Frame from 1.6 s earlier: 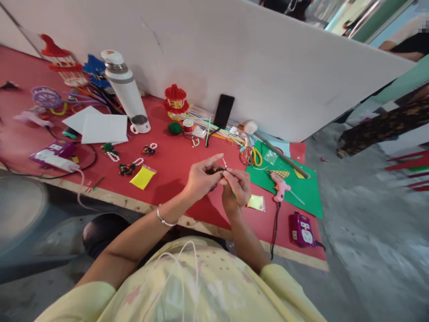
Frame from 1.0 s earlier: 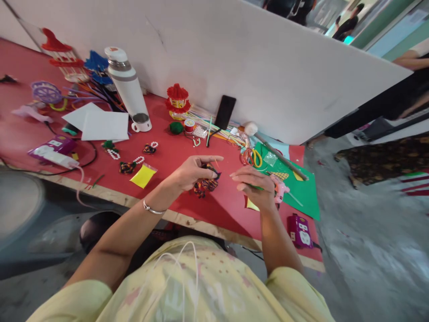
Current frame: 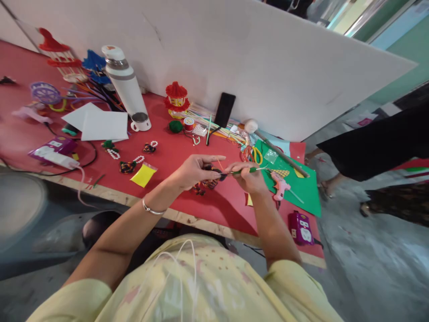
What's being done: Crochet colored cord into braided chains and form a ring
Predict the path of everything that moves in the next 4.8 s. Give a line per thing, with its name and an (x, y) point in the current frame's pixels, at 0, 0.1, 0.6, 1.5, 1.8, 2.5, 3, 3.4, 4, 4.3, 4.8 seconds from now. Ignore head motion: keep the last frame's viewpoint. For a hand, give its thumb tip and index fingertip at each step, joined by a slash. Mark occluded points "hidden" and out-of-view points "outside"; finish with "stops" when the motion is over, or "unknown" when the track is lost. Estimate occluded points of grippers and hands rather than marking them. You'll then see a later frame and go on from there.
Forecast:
green-handled crochet hook: (249, 170) (254, 168) (236, 191) (231, 184) (244, 183) (235, 185) (257, 182) (260, 179) (255, 180) (252, 181) (236, 191)
left hand: (222, 176)/(225, 159) (221, 176)/(224, 158) (222, 170)/(220, 153) (222, 169)/(220, 152) (215, 171)/(220, 158) (224, 172)/(223, 152) (216, 175)/(223, 160) (215, 179)/(224, 170) (221, 174)/(222, 165) (221, 172)/(222, 161) (226, 174)/(227, 160)
right hand: (242, 171)/(232, 172) (243, 172)/(234, 172) (220, 180)/(218, 173) (220, 175)/(221, 168) (227, 183)/(226, 171) (223, 176)/(224, 169) (238, 182)/(234, 173) (244, 184)/(237, 179) unknown

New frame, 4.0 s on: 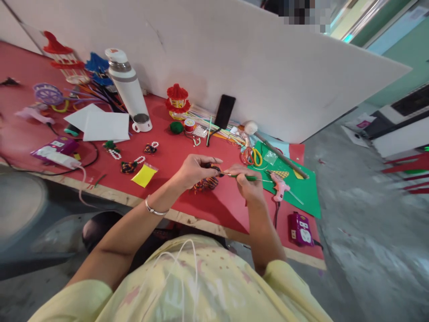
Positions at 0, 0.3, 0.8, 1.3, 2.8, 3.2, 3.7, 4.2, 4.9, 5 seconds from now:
green-handled crochet hook: (255, 180) (252, 181) (237, 190) (250, 185) (258, 181) (241, 190) (239, 178) (241, 178) stops
left hand: (222, 173)/(223, 164) (222, 172)/(223, 161) (226, 173)/(227, 160) (219, 175)/(221, 166) (213, 180)/(223, 173) (219, 175)/(224, 157) (224, 173)/(224, 158) stops

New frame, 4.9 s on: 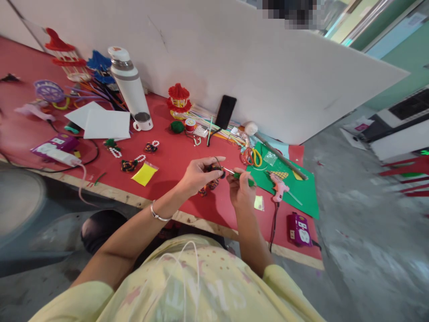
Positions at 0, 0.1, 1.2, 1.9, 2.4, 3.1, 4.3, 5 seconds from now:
green-handled crochet hook: (243, 179) (243, 179) (248, 184) (249, 184) (250, 185) (249, 185) (241, 171) (247, 173)
left hand: (224, 172)/(225, 158) (224, 172)/(224, 157) (220, 168)/(223, 165) (221, 170)/(224, 161) (221, 170)/(225, 164) (221, 170)/(224, 164) (226, 171)/(221, 150) (219, 167)/(216, 144)
right hand: (245, 171)/(236, 172) (244, 172)/(237, 172) (240, 172)/(234, 175) (240, 175)/(235, 176) (241, 174)/(236, 176) (239, 176)/(235, 176) (242, 169)/(231, 167) (231, 175)/(225, 170)

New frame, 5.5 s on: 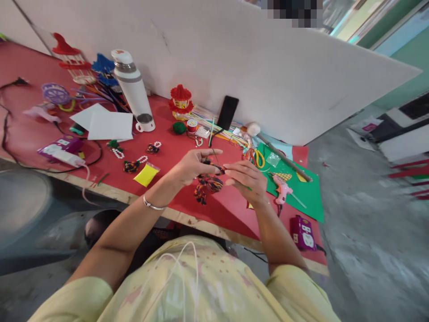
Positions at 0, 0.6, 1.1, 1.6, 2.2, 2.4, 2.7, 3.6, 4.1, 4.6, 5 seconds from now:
green-handled crochet hook: (244, 185) (247, 179) (235, 188) (251, 183) (240, 184) (240, 185) (251, 183) (240, 181) (229, 154) (230, 157) (231, 162)
left hand: (221, 172)/(223, 153) (227, 171)/(229, 154) (226, 170)/(226, 159) (219, 170)/(222, 160) (225, 170)/(226, 152) (223, 169)/(225, 158) (218, 174)/(223, 164) (226, 172)/(229, 160) (220, 159)/(219, 159) (220, 159)/(217, 157) (222, 163)/(218, 161)
right hand: (223, 184)/(222, 175) (237, 174)/(228, 170) (224, 179)/(226, 169) (235, 187)/(232, 174) (227, 175)/(227, 167) (229, 180)/(227, 170) (234, 185)/(231, 174) (231, 171)/(227, 167) (228, 162)/(224, 161) (226, 164)/(221, 169) (227, 167)/(222, 169)

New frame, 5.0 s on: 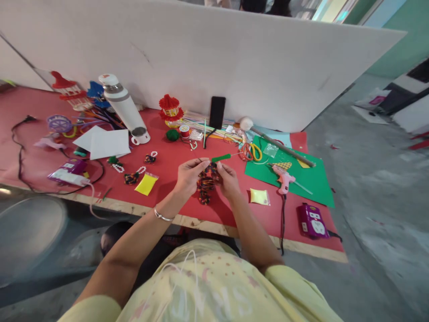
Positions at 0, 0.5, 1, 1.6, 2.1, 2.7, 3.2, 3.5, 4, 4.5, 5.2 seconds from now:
green-handled crochet hook: (221, 158) (222, 170) (218, 176) (224, 172) (223, 173) (231, 167) (232, 166) (230, 166) (231, 168) (231, 171) (236, 170)
multicolored crocheted cord chain: (208, 174) (206, 187) (204, 191) (208, 189) (207, 187) (215, 171) (214, 169) (213, 170) (212, 170) stops
left hand: (211, 161)/(208, 160) (211, 192)/(209, 174) (204, 195)/(200, 179) (210, 198)/(208, 184) (208, 180)/(205, 173) (215, 172)/(216, 168) (214, 172)/(216, 161) stops
right hand: (217, 164)/(215, 167) (212, 176)/(213, 178) (209, 183)/(210, 181) (212, 178)/(211, 177) (212, 176)/(212, 176) (224, 163)/(222, 165) (225, 162)/(221, 164) (225, 162)/(221, 165) (226, 165)/(222, 165) (225, 167)/(222, 168) (227, 167)/(226, 169)

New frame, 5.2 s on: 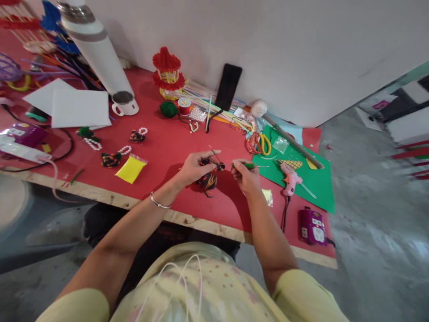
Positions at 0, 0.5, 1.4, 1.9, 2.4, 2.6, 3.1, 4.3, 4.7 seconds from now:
green-handled crochet hook: (245, 166) (246, 167) (227, 178) (228, 180) (234, 177) (235, 176) (242, 171) (236, 170) (232, 166)
left hand: (217, 167)/(221, 152) (217, 166)/(220, 152) (218, 166)/(217, 148) (216, 165)/(219, 154) (215, 167)/(217, 157) (214, 167)/(217, 157) (215, 166)/(217, 159) (217, 164)/(217, 146) (217, 157)/(214, 144)
right hand: (235, 161)/(233, 163) (233, 161)/(232, 164) (219, 173)/(215, 164) (220, 174)/(218, 166) (221, 172)/(217, 167) (222, 171)/(218, 167) (230, 166)/(226, 168) (226, 164)/(224, 161) (229, 158)/(224, 156)

